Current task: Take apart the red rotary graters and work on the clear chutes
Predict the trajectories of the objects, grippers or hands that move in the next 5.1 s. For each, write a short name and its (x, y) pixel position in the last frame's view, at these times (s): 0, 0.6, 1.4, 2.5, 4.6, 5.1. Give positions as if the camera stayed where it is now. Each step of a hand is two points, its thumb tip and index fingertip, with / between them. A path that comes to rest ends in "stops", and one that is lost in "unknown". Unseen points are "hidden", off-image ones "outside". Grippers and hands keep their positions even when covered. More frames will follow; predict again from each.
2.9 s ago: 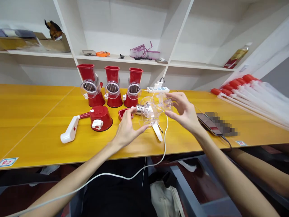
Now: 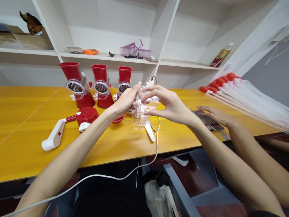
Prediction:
clear plastic chute: (140, 111) (140, 112) (139, 112) (160, 108) (189, 95) (201, 90)
metal grating drum: (135, 105) (134, 109) (129, 110) (137, 110) (136, 107) (136, 107)
black and yellow screwdriver: (152, 127) (152, 127) (152, 127) (152, 127) (160, 100) (154, 97)
left hand: (141, 72)/(140, 99) (145, 117)/(136, 97) (129, 119)/(125, 107) (133, 114)/(136, 106) (153, 98)/(154, 99) (145, 95)/(144, 94)
right hand: (145, 114)/(141, 103) (143, 113)/(139, 101) (138, 117)/(136, 104) (160, 112)/(158, 101) (191, 95)/(194, 86) (208, 89)/(215, 79)

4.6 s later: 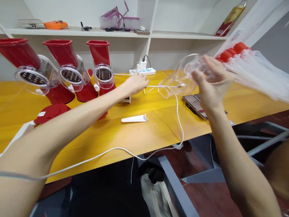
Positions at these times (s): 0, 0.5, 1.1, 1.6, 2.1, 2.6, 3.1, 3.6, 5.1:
clear plastic chute: (186, 76) (204, 67) (189, 70) (163, 81) (145, 91) (152, 84) (135, 79) (141, 78) (143, 76)
metal grating drum: (126, 99) (126, 99) (126, 99) (126, 99) (126, 99) (126, 99) (126, 99) (126, 99) (144, 95)
black and yellow screwdriver: (150, 86) (139, 84) (99, 131) (91, 140) (89, 133) (87, 140) stops
left hand: (142, 84)/(144, 85) (128, 81)/(127, 81) (90, 137)/(89, 135) (81, 144)/(82, 142) (98, 140)/(101, 131) (139, 128)/(141, 119) (139, 128)/(143, 123) (139, 128)/(142, 124) (138, 127)/(143, 127)
right hand: (189, 75)/(193, 62) (214, 64)/(225, 48) (199, 67)/(205, 49) (169, 81)/(173, 65) (143, 90)/(142, 78) (153, 82)/(155, 71) (135, 82)/(136, 71) (145, 79)/(141, 67) (139, 103)/(145, 98)

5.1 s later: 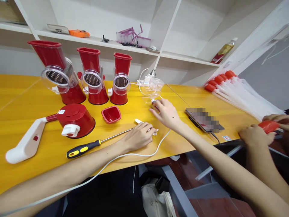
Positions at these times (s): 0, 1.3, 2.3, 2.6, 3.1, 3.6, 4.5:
flat white plastic tool: (145, 127) (147, 110) (148, 109) (149, 109) (149, 111) (150, 110) (153, 115)
red cup-shaped food pusher: (111, 115) (114, 114) (142, 97) stops
red grater base with white knob: (76, 121) (76, 121) (76, 121) (76, 121) (81, 121) (140, 112) (140, 110)
white crank handle with red grip: (30, 140) (30, 140) (30, 140) (30, 140) (30, 140) (30, 140) (35, 130)
left hand: (150, 134)/(153, 133) (113, 121)/(111, 109) (142, 107)/(144, 93) (102, 117)/(98, 99) (86, 128)/(82, 102) (145, 124)/(142, 98) (68, 125)/(51, 117)
right hand: (151, 111)/(155, 107) (148, 113)/(148, 112) unknown

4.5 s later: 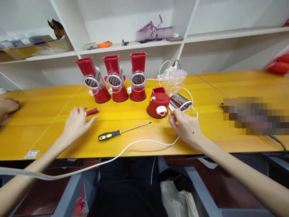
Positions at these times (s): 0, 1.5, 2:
white crank handle with red grip: (81, 118) (217, 114) (209, 102)
left hand: (99, 116)/(89, 111) (167, 131)/(164, 126) (202, 139)/(203, 135)
right hand: (169, 117)/(172, 117) (220, 119)/(222, 123) (209, 103)/(208, 105)

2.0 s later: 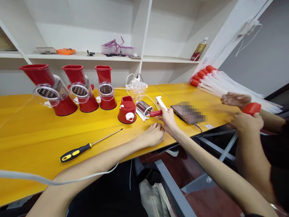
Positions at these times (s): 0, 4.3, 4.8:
white crank handle with red grip: (161, 107) (150, 116) (150, 116)
left hand: (162, 136)/(163, 133) (72, 143)/(74, 140) (72, 143)/(74, 140)

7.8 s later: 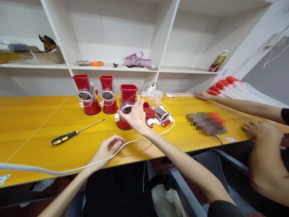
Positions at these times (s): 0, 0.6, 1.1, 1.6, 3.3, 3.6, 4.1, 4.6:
red grater base with white knob: (149, 118) (143, 117) (144, 117) (142, 114) (145, 113) stops
red rotary grater: (127, 112) (123, 119) (117, 125) (117, 125) (117, 128) (119, 127) (119, 125) (122, 125)
red cup-shaped food pusher: (129, 94) (129, 94) (129, 94) (129, 94) (129, 94) (117, 95) (85, 137) (91, 136)
left hand: (123, 141)/(122, 142) (128, 127)/(120, 117) (122, 133)/(113, 121) (122, 133)/(113, 121) (111, 110)/(103, 91) (127, 96)/(123, 82) (93, 138)/(86, 128) (99, 135)/(94, 126)
right hand: (118, 111)/(136, 96) (136, 114)/(136, 109) (142, 119)/(139, 110) (140, 116)/(138, 107) (114, 140)/(119, 118) (116, 139)/(120, 118) (116, 140)/(120, 117) (118, 137)/(121, 121)

